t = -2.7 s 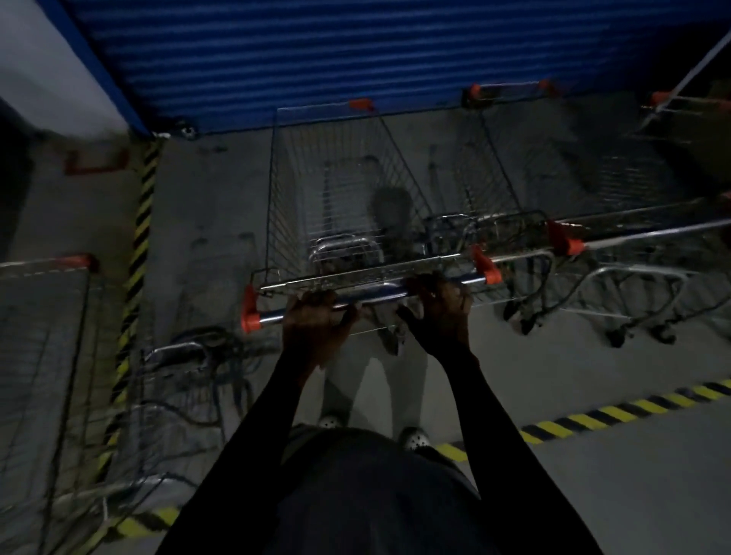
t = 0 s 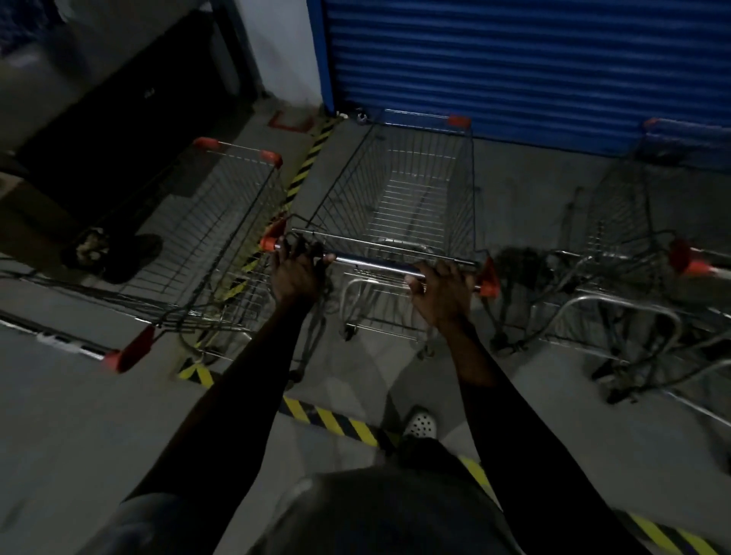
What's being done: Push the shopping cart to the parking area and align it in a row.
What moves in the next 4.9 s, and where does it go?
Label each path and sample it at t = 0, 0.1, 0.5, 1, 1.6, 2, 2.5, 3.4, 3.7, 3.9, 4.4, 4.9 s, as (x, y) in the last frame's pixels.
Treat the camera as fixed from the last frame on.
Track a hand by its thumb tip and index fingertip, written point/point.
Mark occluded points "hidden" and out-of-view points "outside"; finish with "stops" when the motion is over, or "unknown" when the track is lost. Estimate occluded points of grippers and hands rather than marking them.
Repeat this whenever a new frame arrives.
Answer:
wire shopping cart with one orange front corner: (397, 208) (394, 222) (369, 281) (344, 320) (327, 341) (320, 349) (304, 359) (302, 354) (301, 355) (300, 354) (312, 337) (309, 339)
right hand: (411, 278)/(419, 270) (407, 292)/(415, 283) (380, 354)/(391, 341) (355, 403)/(369, 389) (342, 426)/(358, 404) (337, 433)/(351, 408) (328, 447)/(346, 422) (325, 444)/(346, 423) stops

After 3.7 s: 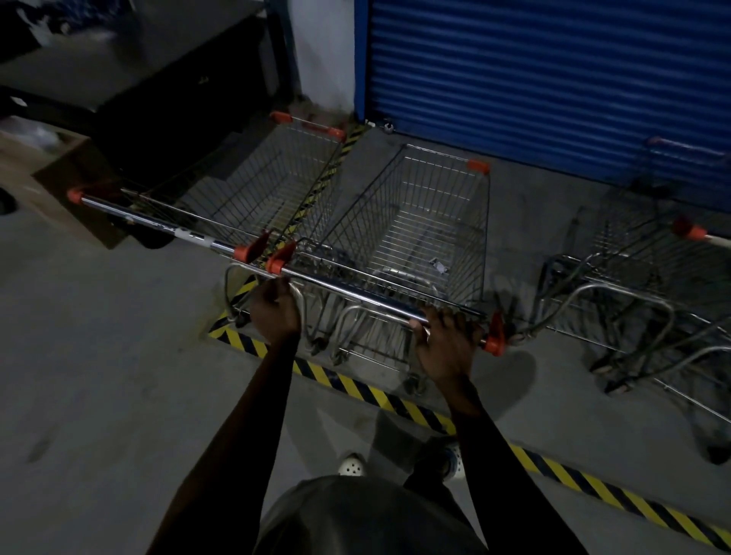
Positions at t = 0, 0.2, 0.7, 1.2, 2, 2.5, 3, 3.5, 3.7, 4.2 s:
wire shopping cart with one orange front corner: (411, 245) (411, 244) (414, 240) (415, 238) (414, 233) (403, 231) (384, 229) (404, 209) (414, 199) (404, 188)
left hand: (279, 278)/(291, 284) (257, 283)/(266, 290) (263, 245)/(275, 238) (245, 249)/(277, 234) (332, 268)/(325, 264) (328, 283)/(326, 279) (321, 279)/(315, 276) (343, 259)/(335, 255) (356, 248)/(347, 244) (350, 235)/(342, 234)
right hand: (419, 319)/(429, 313) (418, 321)/(427, 314) (422, 319)/(430, 313) (422, 320)/(432, 314) (394, 308)/(412, 300) (341, 292)/(346, 287) (338, 282)/(339, 285) (357, 258)/(361, 263) (368, 249)/(372, 256) (363, 239)/(367, 245)

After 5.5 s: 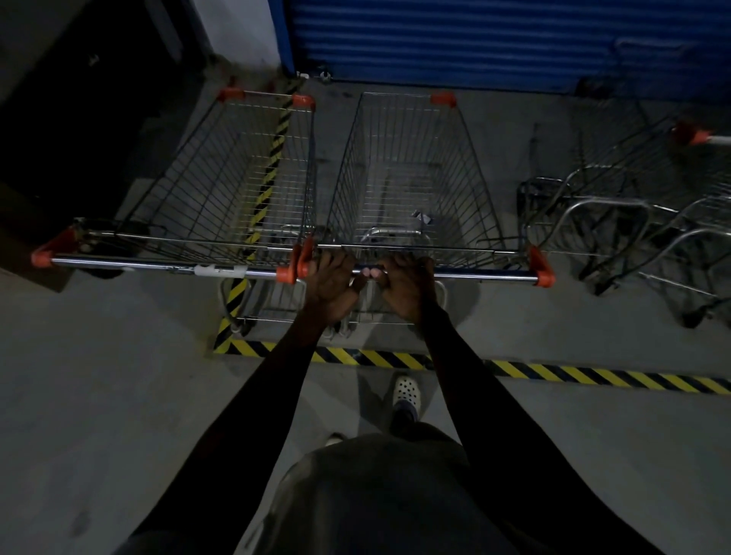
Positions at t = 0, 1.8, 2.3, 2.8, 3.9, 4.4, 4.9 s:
left hand: (362, 273)/(350, 264) (279, 276)/(290, 259) (277, 280)/(297, 256) (286, 248)/(303, 244) (283, 268)/(305, 246) (279, 272)/(300, 254) (367, 295)/(364, 293)
right hand: (376, 270)/(384, 272) (380, 287)/(390, 283) (383, 289)/(384, 282) (381, 280)/(386, 279) (380, 277)/(389, 276) (379, 275)/(384, 276) (381, 281)/(387, 275)

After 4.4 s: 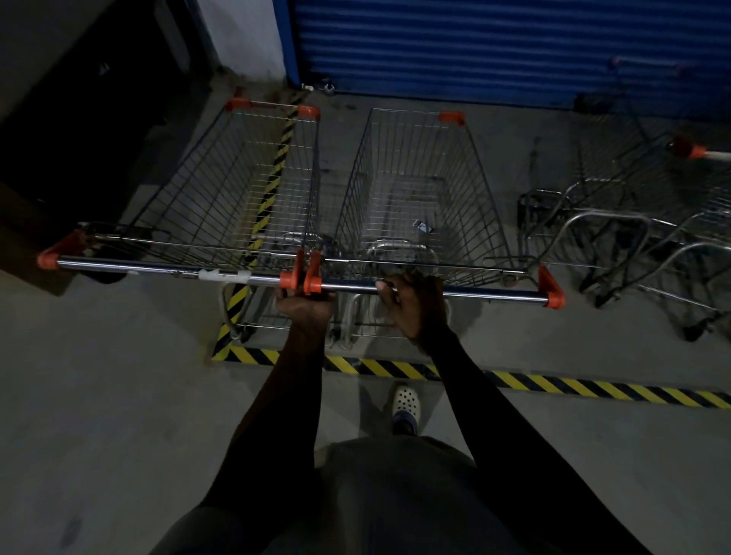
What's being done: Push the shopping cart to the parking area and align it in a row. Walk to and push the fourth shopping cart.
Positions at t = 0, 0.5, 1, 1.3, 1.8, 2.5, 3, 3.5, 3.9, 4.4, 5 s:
wire shopping cart with one orange front corner: (421, 214) (422, 216) (421, 217) (422, 216) (320, 246) stops
wire shopping cart with two orange front corners: (676, 149) (676, 149) (676, 149) (676, 149) (676, 149) (676, 149) (676, 149) (684, 139) (665, 132) (661, 116) (634, 130)
left hand: (283, 278)/(304, 261) (371, 301)/(367, 300) (376, 298)/(370, 288) (386, 291)/(376, 276) (506, 275)/(492, 250) (707, 245)/(694, 233) outside outside outside outside/(719, 129) (692, 141)/(672, 149)
right hand: (383, 282)/(387, 283) (384, 288)/(390, 282) (387, 290)/(395, 278) (411, 287)/(423, 275) (530, 280)/(542, 267) outside outside outside outside outside (721, 149)/(717, 151)

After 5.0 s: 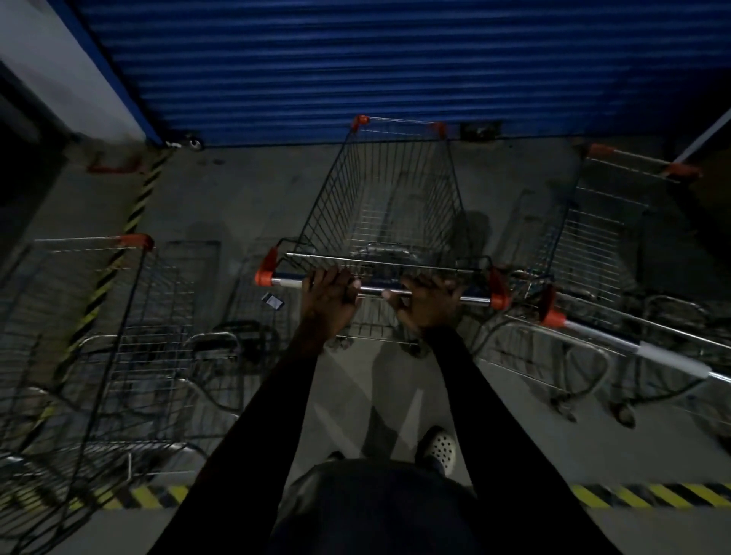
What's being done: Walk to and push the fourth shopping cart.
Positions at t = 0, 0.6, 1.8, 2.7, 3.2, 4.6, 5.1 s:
wire shopping cart with two orange front corners: (389, 220) (361, 218) (356, 135) (350, 164) (340, 215) (299, 371) (299, 379)
left hand: (353, 283)/(346, 287) (306, 283)/(302, 285) (325, 161)/(319, 167) (315, 202)/(307, 212) (302, 288)/(293, 291) outside outside
right hand: (386, 293)/(402, 285) (340, 290)/(360, 284) (349, 159)/(365, 165) (342, 209)/(356, 204) (332, 290)/(350, 283) outside outside

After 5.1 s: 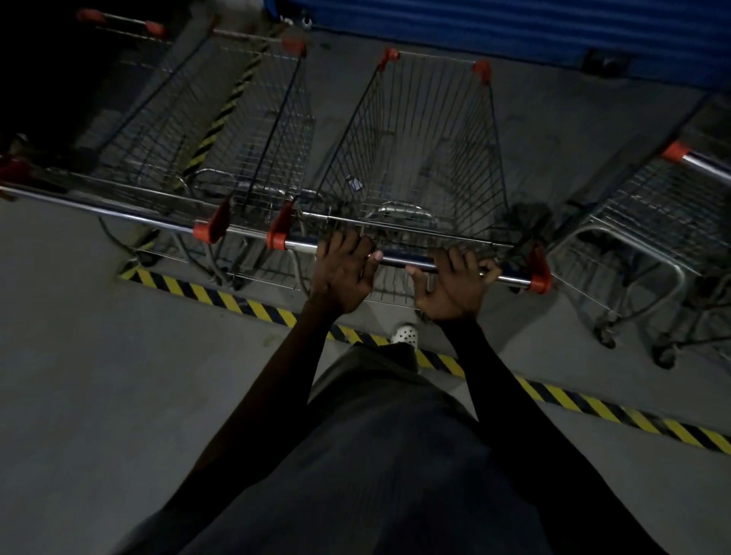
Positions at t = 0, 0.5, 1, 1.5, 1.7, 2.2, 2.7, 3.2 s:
wire shopping cart with two orange front corners: (419, 174) (439, 101) (450, 3) outside outside (424, 67) (398, 127) (366, 166)
left hand: (373, 251)/(363, 251) (391, 167)/(382, 171) (409, 59)/(402, 70) (401, 40)/(396, 51) (392, 54)/(386, 64) (375, 127)/(368, 135) (348, 193)/(341, 196) (322, 235)/(318, 234)
right hand: (415, 262)/(438, 259) (429, 181)/(448, 184) (439, 71)/(456, 82) (426, 47)/(444, 62) (418, 68)/(438, 72) (407, 141)/(428, 143) (381, 201)/(404, 205) (355, 242)/(387, 251)

